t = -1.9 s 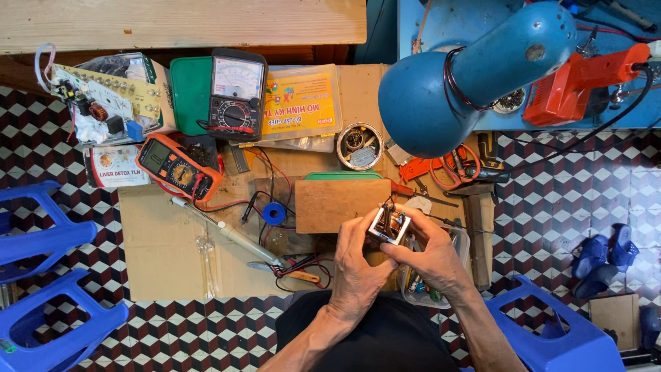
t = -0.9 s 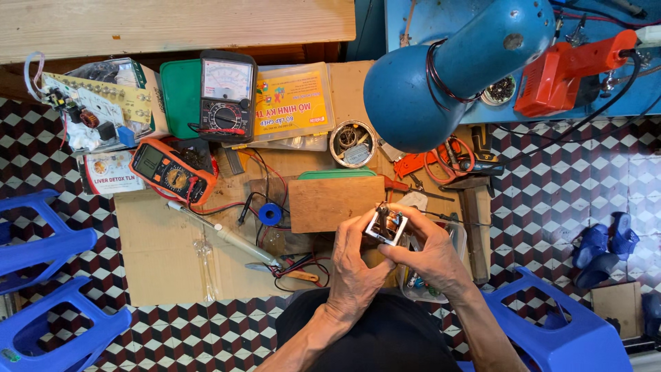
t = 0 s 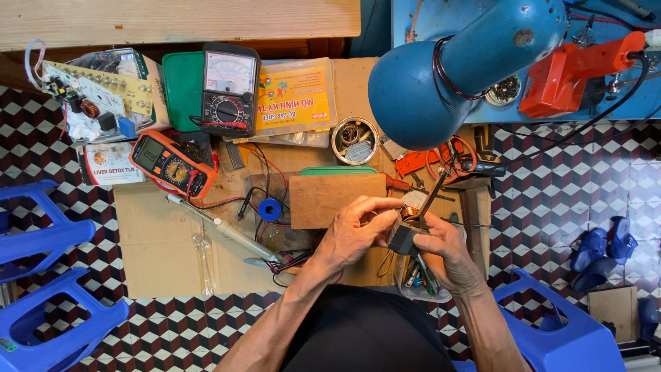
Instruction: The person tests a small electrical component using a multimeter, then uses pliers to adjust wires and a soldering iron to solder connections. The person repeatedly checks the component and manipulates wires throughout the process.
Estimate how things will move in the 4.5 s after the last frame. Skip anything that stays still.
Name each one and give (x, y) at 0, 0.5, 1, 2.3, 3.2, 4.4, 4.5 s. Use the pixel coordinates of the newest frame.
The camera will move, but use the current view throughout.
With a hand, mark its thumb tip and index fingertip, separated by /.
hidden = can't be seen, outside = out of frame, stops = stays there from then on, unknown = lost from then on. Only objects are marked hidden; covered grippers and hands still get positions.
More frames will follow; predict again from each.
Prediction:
small copper-wound transformer: (407, 229) (409, 230) (405, 230) (375, 213) (370, 204) (355, 207) (356, 206)
left hand: (391, 214)/(401, 205) (394, 216)/(401, 205) (392, 217)/(400, 202) (376, 219)/(363, 199) (356, 199)/(358, 192) (371, 219)/(343, 186) (372, 219)/(343, 186)
right hand: (418, 240)/(400, 210) (422, 241)/(404, 211) (414, 248)/(404, 214) (364, 231)/(386, 195) (370, 221)/(382, 194) (386, 210)/(381, 203) (384, 210)/(380, 204)

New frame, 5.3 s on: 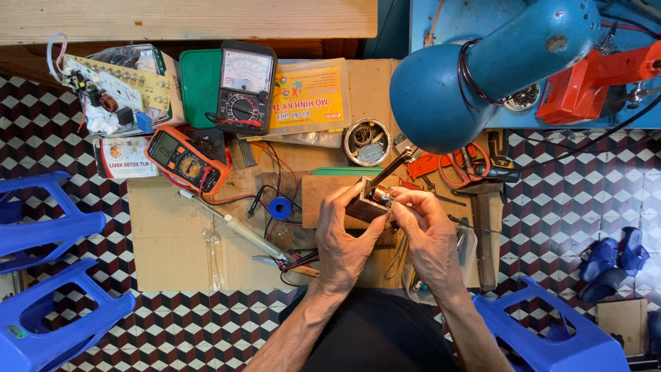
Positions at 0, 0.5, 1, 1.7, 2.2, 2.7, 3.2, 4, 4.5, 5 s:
small copper-wound transformer: (371, 202) (371, 204) (370, 201) (369, 201) (367, 209) (366, 208) (373, 212) stops
left hand: (385, 218)/(360, 186) (385, 215)/(360, 184) (382, 218)/(356, 187) (380, 223)/(354, 196) (379, 222)/(355, 193) (378, 218)/(356, 189) (370, 217)/(355, 190) stops
right hand: (398, 209)/(396, 201) (399, 206)/(397, 199) (393, 212)/(393, 204) (387, 221)/(386, 210) (391, 217)/(388, 211) (390, 216)/(387, 213) (396, 215)/(392, 212) stops

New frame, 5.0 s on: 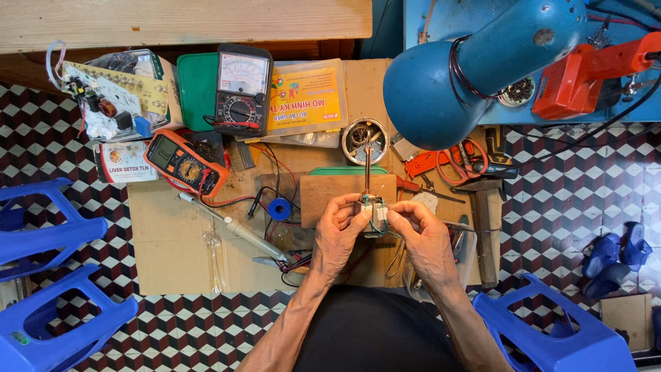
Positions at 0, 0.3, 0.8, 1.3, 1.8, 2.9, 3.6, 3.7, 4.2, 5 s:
small copper-wound transformer: (373, 215) (370, 212) (369, 208) (371, 204) (367, 204) (363, 197) (353, 213) (355, 215) (360, 212) (342, 198)
black cord with small switch: hidden hidden hidden hidden (419, 222) (394, 238) (388, 240) (387, 239) (406, 208) (394, 145)
left hand: (367, 214)/(360, 198) (371, 215)/(361, 196) (378, 212)/(358, 193) (367, 205)/(359, 188) (361, 204)/(352, 189) (351, 208)/(346, 197) (315, 214)/(325, 195) (328, 224)/(348, 202) (346, 230)/(371, 213) (361, 215)/(334, 192)
right hand: (393, 216)/(389, 209) (386, 214)/(384, 201) (386, 212)/(381, 199) (375, 209)/(380, 196) (433, 218)/(430, 205) (403, 254)/(400, 242) (361, 256)/(389, 228) (363, 256)/(391, 227) (433, 215)/(418, 214) (404, 146)/(404, 154)

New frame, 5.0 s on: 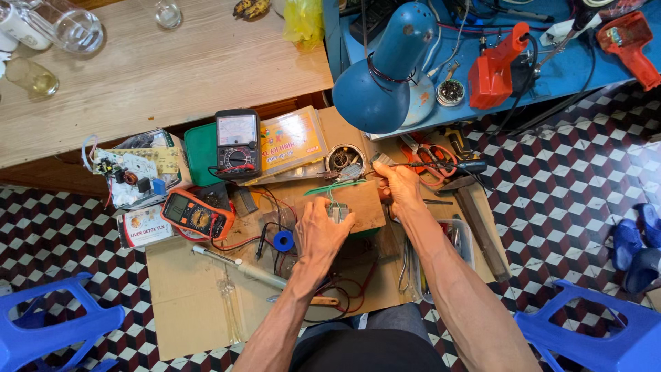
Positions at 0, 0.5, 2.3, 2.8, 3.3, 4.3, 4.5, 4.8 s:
red soldering gun: (493, 74) (493, 74) (493, 74) (493, 74) (472, 84) (461, 266) (480, 276) (462, 265)
black cord with small switch: (373, 170) (350, 170) (310, 180) stops
left hand: (351, 216)/(327, 204) (347, 194)/(335, 208) (341, 249)/(343, 246) unknown
right hand: (377, 164)/(381, 171) (359, 166)/(361, 173) (479, 249)/(459, 255) (519, 71)/(536, 56) (488, 60)/(508, 56) (470, 278)/(488, 247) (455, 274)/(466, 251) (421, 266)/(419, 255)

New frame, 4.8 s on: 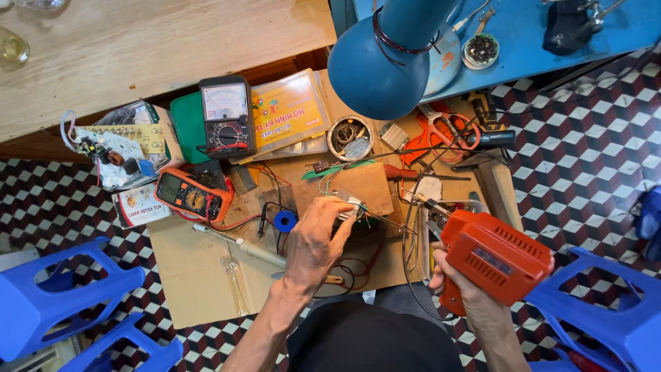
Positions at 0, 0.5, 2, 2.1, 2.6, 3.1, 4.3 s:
red soldering gun: (492, 258) (452, 254) (450, 219) (450, 218) (449, 218) (477, 203) (555, 116)
left hand: (354, 220)/(350, 207) (355, 214)/(350, 214) (356, 215)/(354, 215) (357, 215)/(355, 214) (357, 216)/(356, 216) (361, 224)/(357, 223) (358, 230)/(352, 232)
right hand: (445, 263)/(444, 247) (454, 250)/(426, 244) (418, 238)/(412, 223) (418, 238)/(412, 221) (415, 239)/(411, 227) (441, 211)/(440, 200) (511, 115)/(509, 116)

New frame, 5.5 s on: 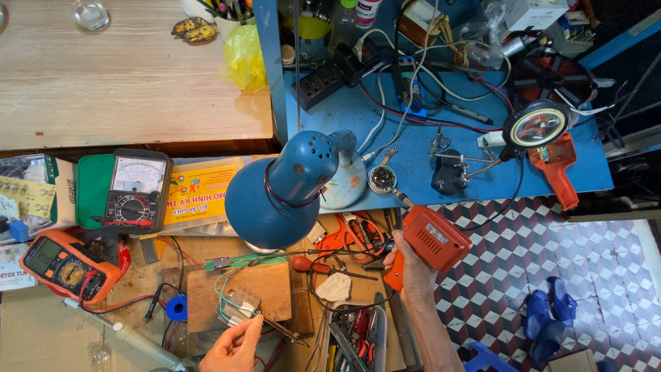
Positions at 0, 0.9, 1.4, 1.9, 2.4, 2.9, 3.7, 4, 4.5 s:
red soldering gun: (434, 240) (438, 274) (389, 319) (377, 327) (374, 327) (363, 315) (349, 316) stops
left hand: (258, 325)/(254, 323) (257, 318)/(255, 317) (249, 315)/(247, 317) stops
right hand: (397, 235)/(397, 236) (399, 273)/(400, 265) (356, 318)/(354, 309) (342, 324)/(341, 312) (336, 328)/(335, 314) (327, 337)/(325, 319) (316, 343)/(314, 328) stops

